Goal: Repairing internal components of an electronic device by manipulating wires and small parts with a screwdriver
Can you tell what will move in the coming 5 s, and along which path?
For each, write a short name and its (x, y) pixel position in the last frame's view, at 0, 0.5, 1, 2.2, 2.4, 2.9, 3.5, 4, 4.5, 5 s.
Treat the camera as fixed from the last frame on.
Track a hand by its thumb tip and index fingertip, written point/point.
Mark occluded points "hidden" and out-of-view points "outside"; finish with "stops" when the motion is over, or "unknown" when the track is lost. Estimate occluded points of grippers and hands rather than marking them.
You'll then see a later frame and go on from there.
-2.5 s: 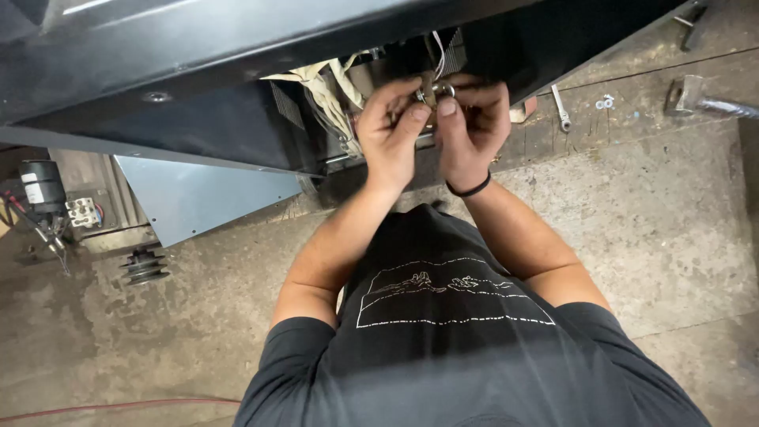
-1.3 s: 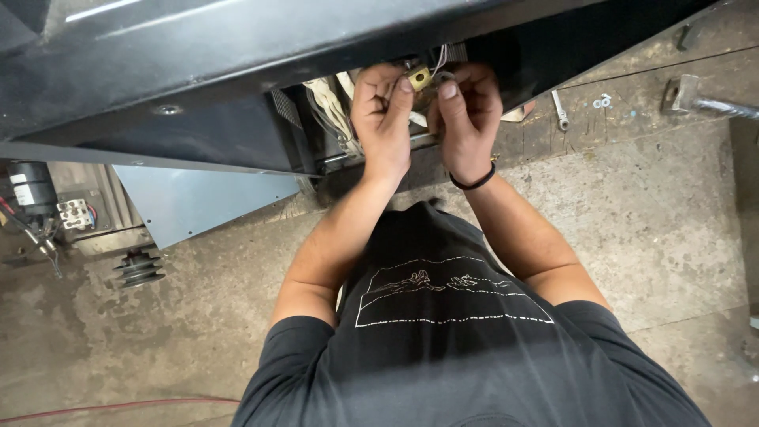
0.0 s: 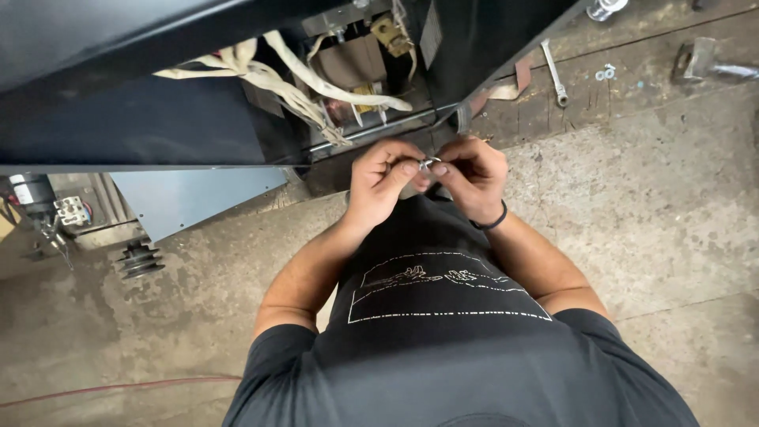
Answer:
small silver bolt with nut and washers: (426, 165) (480, 173) (545, 158) hidden hidden hidden (534, 151) (522, 156) (525, 153) (532, 137)
left hand: (414, 165)/(421, 153) (478, 177)/(477, 170) (548, 160)/(546, 147) (522, 155)/(520, 150) (522, 151)/(517, 150) (521, 143)/(521, 137) (520, 146)/(520, 140) (511, 149)/(514, 149) (511, 150)/(517, 146) (536, 137)/(538, 134)
right hand: (433, 166)/(440, 159) (487, 171)/(488, 169) (553, 160)/(553, 156) (590, 122)/(529, 104) (584, 118)/(525, 102) (516, 143)/(505, 135) (542, 155)/(545, 143) (535, 154)/(535, 149) (543, 140)/(529, 143) (539, 123)/(524, 139)

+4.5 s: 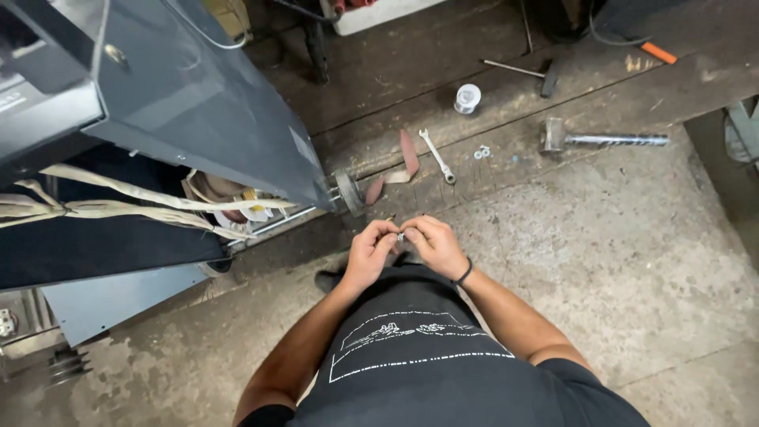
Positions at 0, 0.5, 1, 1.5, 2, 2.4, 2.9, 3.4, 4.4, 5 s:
small silver bolt with nut and washers: (401, 237) (400, 224) (393, 179) (444, 110) (516, 40) (512, 40) (508, 44) (506, 45) (507, 53) (504, 93)
left hand: (393, 236)/(397, 231) (399, 225)/(401, 223) (400, 193)/(400, 183) (444, 125)/(439, 119) (504, 78)/(499, 65) (500, 81)/(498, 69) (500, 82)/(495, 71) (497, 80)/(493, 70) (495, 89)/(489, 82) (492, 113)/(489, 105)
right hand: (407, 226)/(400, 229) (410, 211)/(404, 225) (398, 177)/(403, 181) (467, 111)/(465, 106) (509, 67)/(508, 58) (505, 67)/(503, 59) (505, 67)/(497, 61) (511, 51)/(505, 74) (509, 44)/(510, 70) (493, 42)/(505, 67)

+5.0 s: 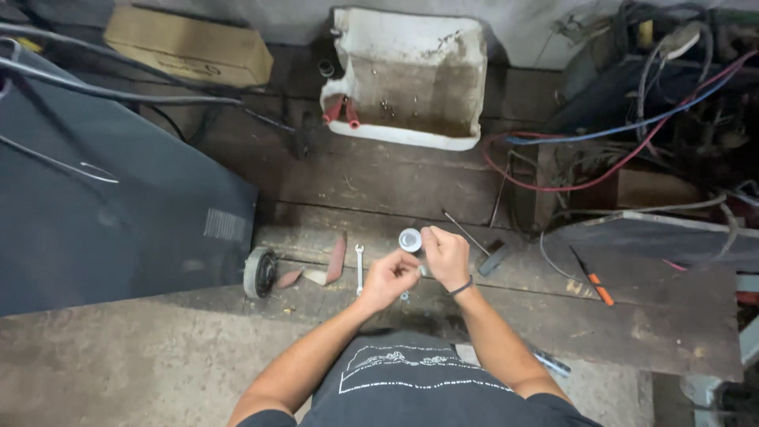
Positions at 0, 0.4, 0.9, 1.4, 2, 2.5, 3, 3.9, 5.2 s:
brass shunt terminal block: hidden hidden hidden hidden (170, 212) (83, 262) (85, 278) (75, 277) (28, 278)
small silver bolt with nut and washers: (421, 270) (403, 284) (383, 300) stops
long screwdriver with dark grey handle: hidden hidden hidden hidden (355, 347) (251, 365) (197, 348) (208, 346) (186, 332)
pair of thin white wires: hidden hidden hidden hidden (177, 196) (88, 238) (88, 248) (83, 251) (34, 259)
left hand: (416, 273)/(417, 265) (381, 298)/(379, 291) (375, 286)/(375, 282) (331, 287)/(336, 282) (155, 265)/(155, 238) (54, 250)/(97, 251) (61, 266)/(98, 272) (49, 269)/(89, 269) outside/(48, 272)
right hand: (427, 227)/(432, 250) (479, 124)/(493, 151) unknown

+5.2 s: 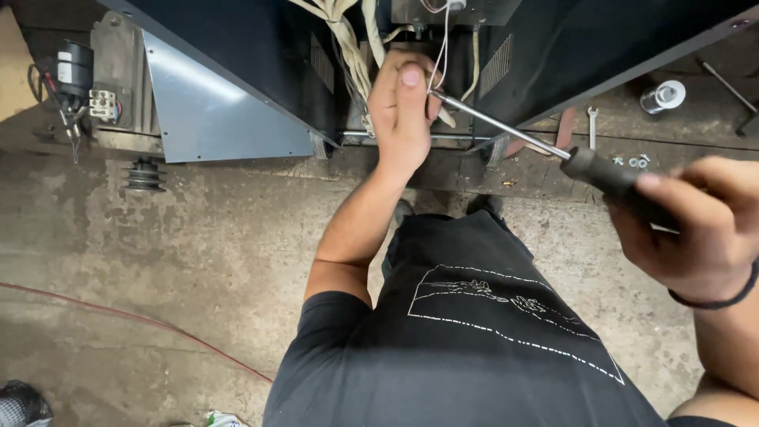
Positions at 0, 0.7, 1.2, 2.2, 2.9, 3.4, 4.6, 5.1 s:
long screwdriver with dark grey handle: (568, 157) (563, 157) (562, 152) (556, 161) (571, 148) (574, 147) (580, 150) (585, 153)
right hand: (617, 190)/(653, 182) (653, 244)/(702, 147) (647, 219)/(690, 171) (627, 269)/(698, 164) (651, 242)/(692, 137) (677, 206)/(704, 154) (701, 199)/(684, 152) (670, 205)/(713, 150)

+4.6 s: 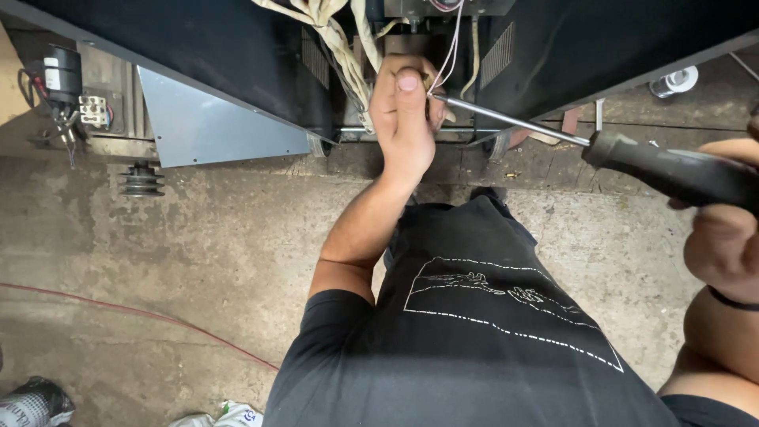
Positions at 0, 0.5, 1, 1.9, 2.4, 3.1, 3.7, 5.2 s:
brass shunt terminal block: (427, 84) (428, 90) (435, 88) (436, 91) (423, 106) (419, 127) (423, 140) (666, 217)
long screwdriver with dark grey handle: (591, 145) (596, 148) (605, 142) (567, 160) (532, 155) (528, 164) (524, 176) (678, 251)
left hand: (412, 79)/(431, 83) (412, 82)/(434, 84) (419, 83)/(438, 84) (423, 79)/(440, 80) (412, 92)/(428, 94) (403, 113)/(424, 86) (415, 122)/(433, 122) (688, 219)/(689, 216)
right hand: (722, 198)/(703, 145) (687, 202)/(735, 143) (715, 231)/(737, 141) (594, 183)/(577, 133) (543, 170)/(546, 158) (542, 175)/(540, 165) (536, 187)/(536, 181) (666, 229)/(656, 227)

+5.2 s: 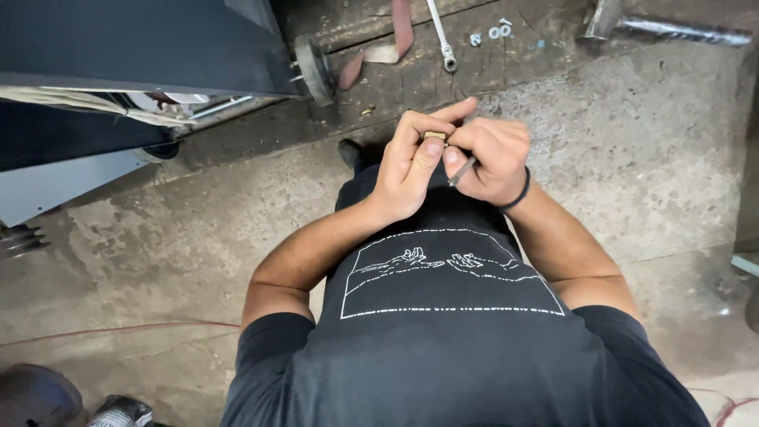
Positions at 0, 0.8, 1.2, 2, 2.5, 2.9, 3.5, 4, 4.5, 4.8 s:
brass shunt terminal block: (434, 138) (430, 134) (422, 123) (434, 122) (393, 118) (386, 130) (396, 154) (399, 198) (392, 190) (392, 189)
long screwdriver with dark grey handle: (466, 167) (477, 150) (476, 144) (480, 108) (471, 145) (483, 175) (489, 184) (489, 210) (480, 197) (471, 195)
left hand: (435, 140)/(450, 131) (433, 136)/(449, 127) (423, 123)/(441, 116) (426, 144)/(428, 121) (396, 133)/(396, 112) (387, 146)/(397, 124) (397, 164)/(404, 151) (403, 205)/(408, 194) (397, 197)/(400, 187) (396, 197)/(398, 185)
right hand: (443, 149)/(446, 146) (450, 137)/(445, 136) (438, 134)/(442, 123) (451, 107)/(450, 117) (466, 179)/(463, 136) (495, 191)/(500, 169) (505, 197)/(491, 177) (508, 221)/(484, 203) (480, 205)/(476, 185) (472, 192)/(473, 187)

